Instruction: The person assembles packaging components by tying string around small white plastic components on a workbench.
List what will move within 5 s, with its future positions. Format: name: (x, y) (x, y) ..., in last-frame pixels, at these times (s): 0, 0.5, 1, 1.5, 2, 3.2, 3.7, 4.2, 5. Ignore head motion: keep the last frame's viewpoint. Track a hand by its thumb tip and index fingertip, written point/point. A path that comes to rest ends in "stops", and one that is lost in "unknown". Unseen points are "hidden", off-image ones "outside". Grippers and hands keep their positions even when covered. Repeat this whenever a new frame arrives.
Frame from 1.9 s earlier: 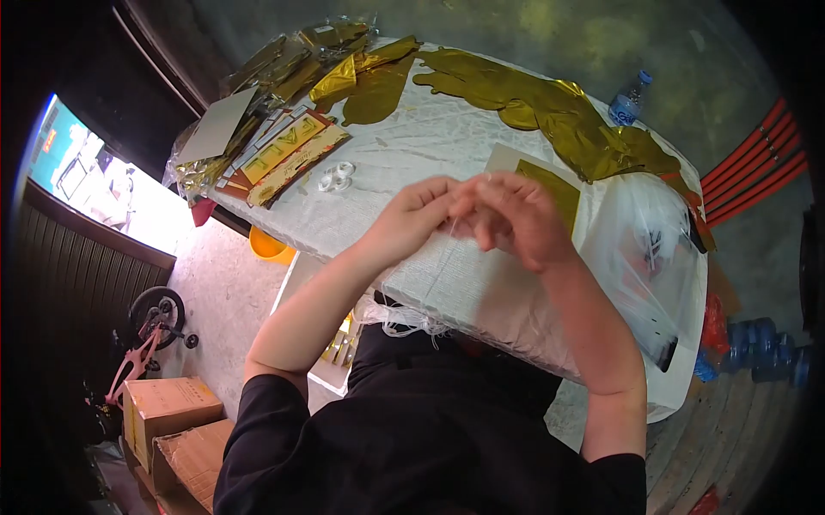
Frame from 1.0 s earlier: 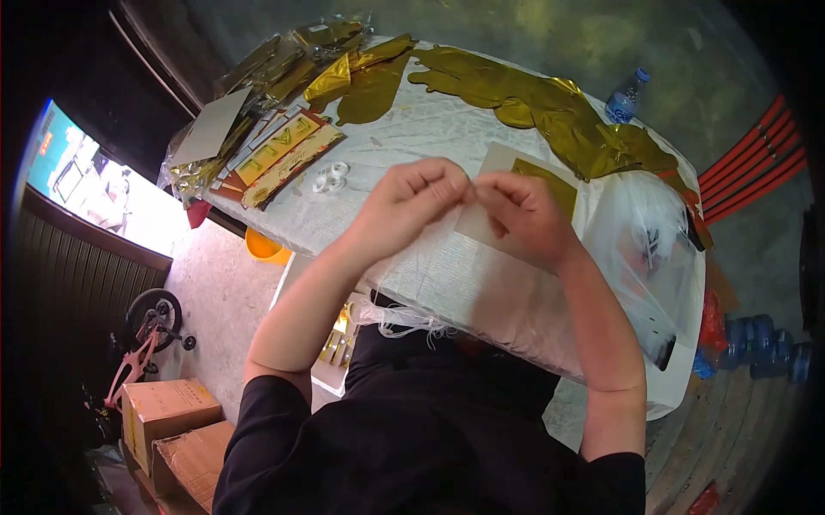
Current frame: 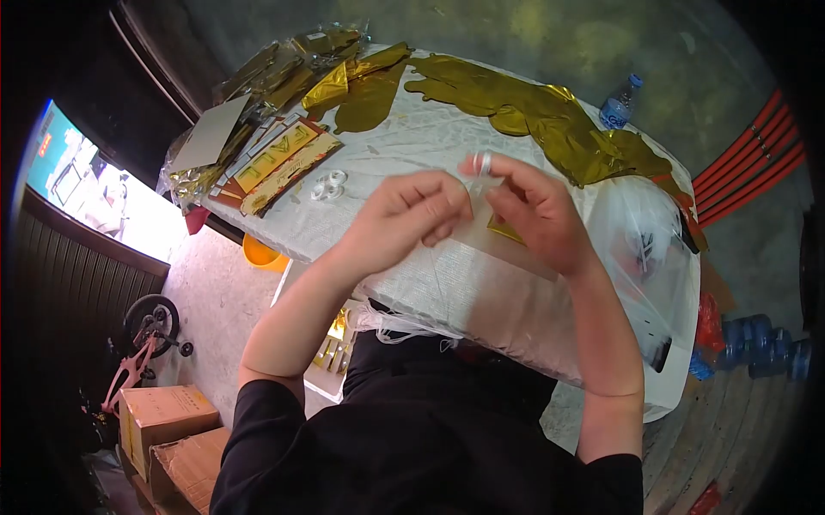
white string (coil): (482, 165) (478, 220) (478, 173) (481, 207) (480, 185) (472, 184) (462, 213) (464, 208) (465, 224)
left hand: (456, 191)/(459, 214) (449, 172)/(456, 199) (466, 196)/(469, 220) (449, 181)/(454, 203) (456, 190)/(465, 207) (465, 208)/(467, 229) (449, 213)/(448, 221) (460, 214)/(467, 201) (455, 224)/(455, 220)
right hand: (490, 202)/(468, 187) (494, 216)/(468, 217) (502, 185)/(472, 179) (502, 197)/(470, 216) (504, 185)/(475, 191) (487, 188)/(463, 196) (467, 225)/(466, 235) (475, 205)/(474, 223) (467, 211)/(468, 230)

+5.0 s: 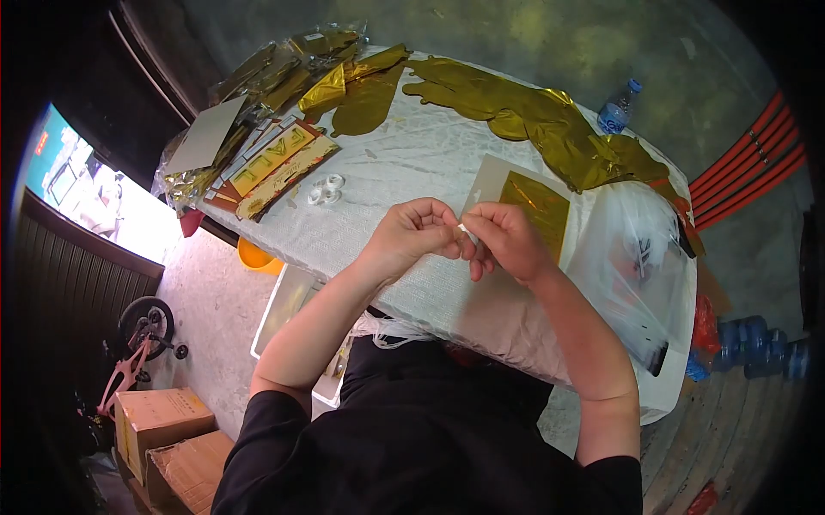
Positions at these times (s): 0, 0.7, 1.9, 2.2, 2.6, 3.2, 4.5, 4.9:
white string (coil): (465, 232) (331, 185) stops
white string (coil): hidden hidden (388, 320) (396, 330) (410, 274) (466, 196) (519, 220) (527, 243)
left hand: (455, 232)/(455, 227) (322, 185)/(318, 181) (384, 314)/(388, 298) (388, 328)/(389, 322) (404, 259)/(403, 258) (465, 175)/(466, 192) (510, 183)/(512, 212) (484, 169)/(494, 197)
right hand: (467, 219)/(468, 238) (442, 248)/(435, 250) (435, 262)/(433, 266) (423, 295)/(416, 290) (419, 287)/(418, 300) (496, 211)/(481, 211) (534, 213)/(508, 201) (553, 246)/(510, 246)

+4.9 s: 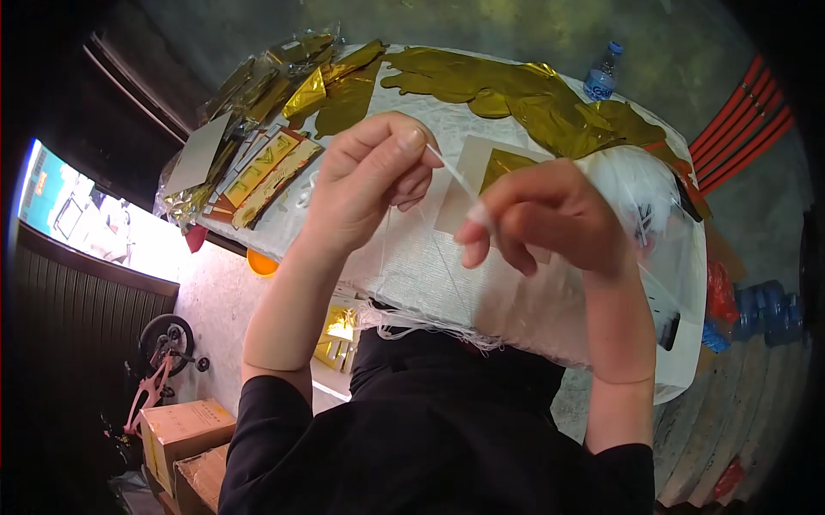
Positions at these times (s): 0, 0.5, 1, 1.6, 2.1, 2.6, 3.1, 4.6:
white string (coil): (478, 214) (488, 122) (466, 199) (483, 130) (461, 204) (460, 152) (453, 184) (444, 192)
left hand: (421, 144)/(440, 171) (441, 183)/(450, 205) (438, 171)/(449, 192) (451, 186)/(456, 203) (433, 171)/(444, 183) (454, 201)/(458, 211) (432, 180)/(440, 193) (425, 180)/(434, 175)
right hand: (501, 212)/(463, 219) (505, 185)/(468, 160) (482, 218)/(463, 214) (512, 150)/(467, 154) (491, 181)/(454, 197) (492, 137)/(452, 163) (474, 160)/(446, 185) (452, 190)/(437, 200)

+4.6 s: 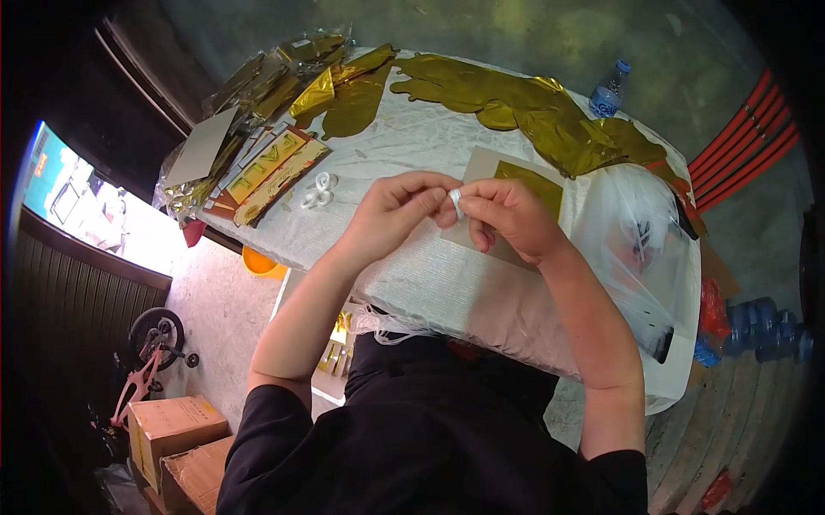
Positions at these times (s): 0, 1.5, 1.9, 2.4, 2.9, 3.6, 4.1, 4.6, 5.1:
white string (coil): (456, 202) (330, 186) (337, 189) stops
white string (coil): hidden hidden hidden (364, 323) (361, 327) (414, 337) (375, 218) (453, 219) (467, 218)
left hand: (439, 189)/(447, 185) (316, 185)/(314, 186) (360, 326)/(363, 315) (360, 330)/(360, 324) (355, 331)/(359, 325) (404, 344)/(402, 342) (372, 206)/(371, 203) (438, 205)/(449, 227) (448, 190)/(456, 220)
right hand: (465, 201)/(449, 210) (436, 238)/(425, 235) (430, 251)/(423, 251) (434, 249)/(426, 250) (434, 247)/(425, 249) (427, 257)/(418, 259) (436, 264)/(430, 283) (471, 210)/(456, 209) (489, 209)/(467, 217)

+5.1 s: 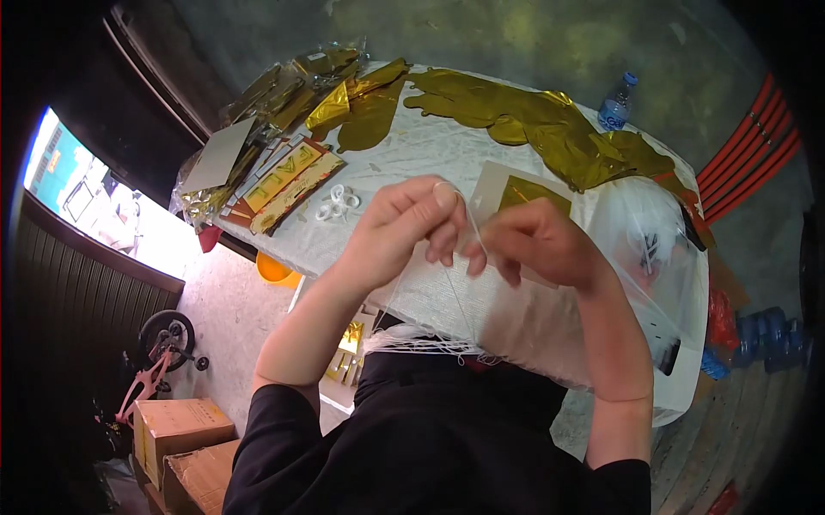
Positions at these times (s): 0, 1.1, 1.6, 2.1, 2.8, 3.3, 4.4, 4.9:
white string (coil): (474, 232) (495, 231) (510, 169) (490, 227) (473, 226) (472, 194) (480, 201) (467, 200)
left hand: (456, 205)/(464, 233) (464, 183)/(472, 214) (478, 205)/(482, 238) (453, 181)/(460, 211) (454, 204)/(460, 231) (467, 226)/(465, 246) (465, 226)/(482, 219) (446, 230)/(469, 221)
right hand: (496, 223)/(475, 230) (523, 232)/(486, 231) (526, 201)/(491, 193) (509, 233)/(471, 241) (487, 226)/(458, 234) (497, 195)/(460, 208) (490, 200)/(464, 205) (471, 217)/(451, 198)

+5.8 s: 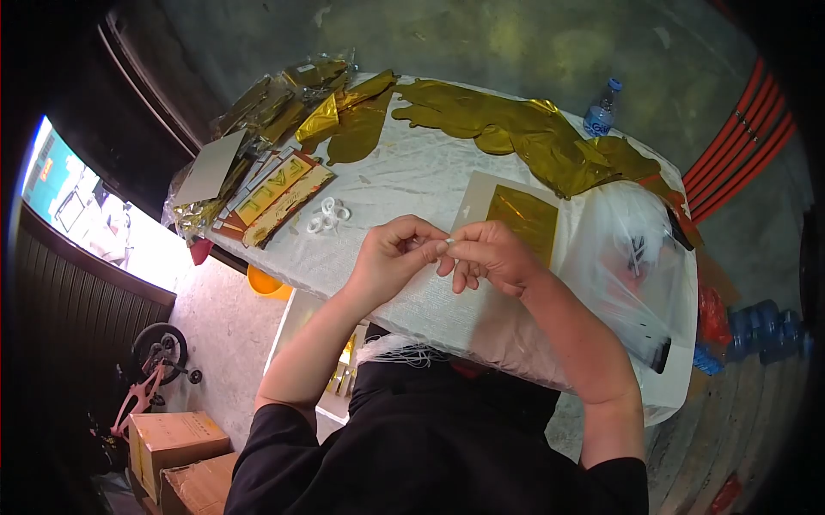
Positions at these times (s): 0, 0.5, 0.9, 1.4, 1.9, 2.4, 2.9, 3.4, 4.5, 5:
white string (coil): (449, 242) (426, 244) (315, 227) stops
white string (coil): hidden hidden hidden hidden hidden (409, 341) (385, 330) (419, 270) (448, 233) (432, 283)
left hand: (440, 247)/(442, 240) (413, 240)/(414, 241) (306, 215)/(306, 213) (368, 336)/(372, 340) (395, 342)/(401, 327) (403, 344)/(403, 335) (379, 333)/(374, 334) (416, 262)/(423, 267) (443, 277)/(442, 302) (421, 263)/(424, 289)
right hand: (451, 247)/(447, 260) (464, 221)/(456, 224) (437, 259)/(432, 262) (431, 274)/(427, 277) (432, 274)/(427, 277) unknown

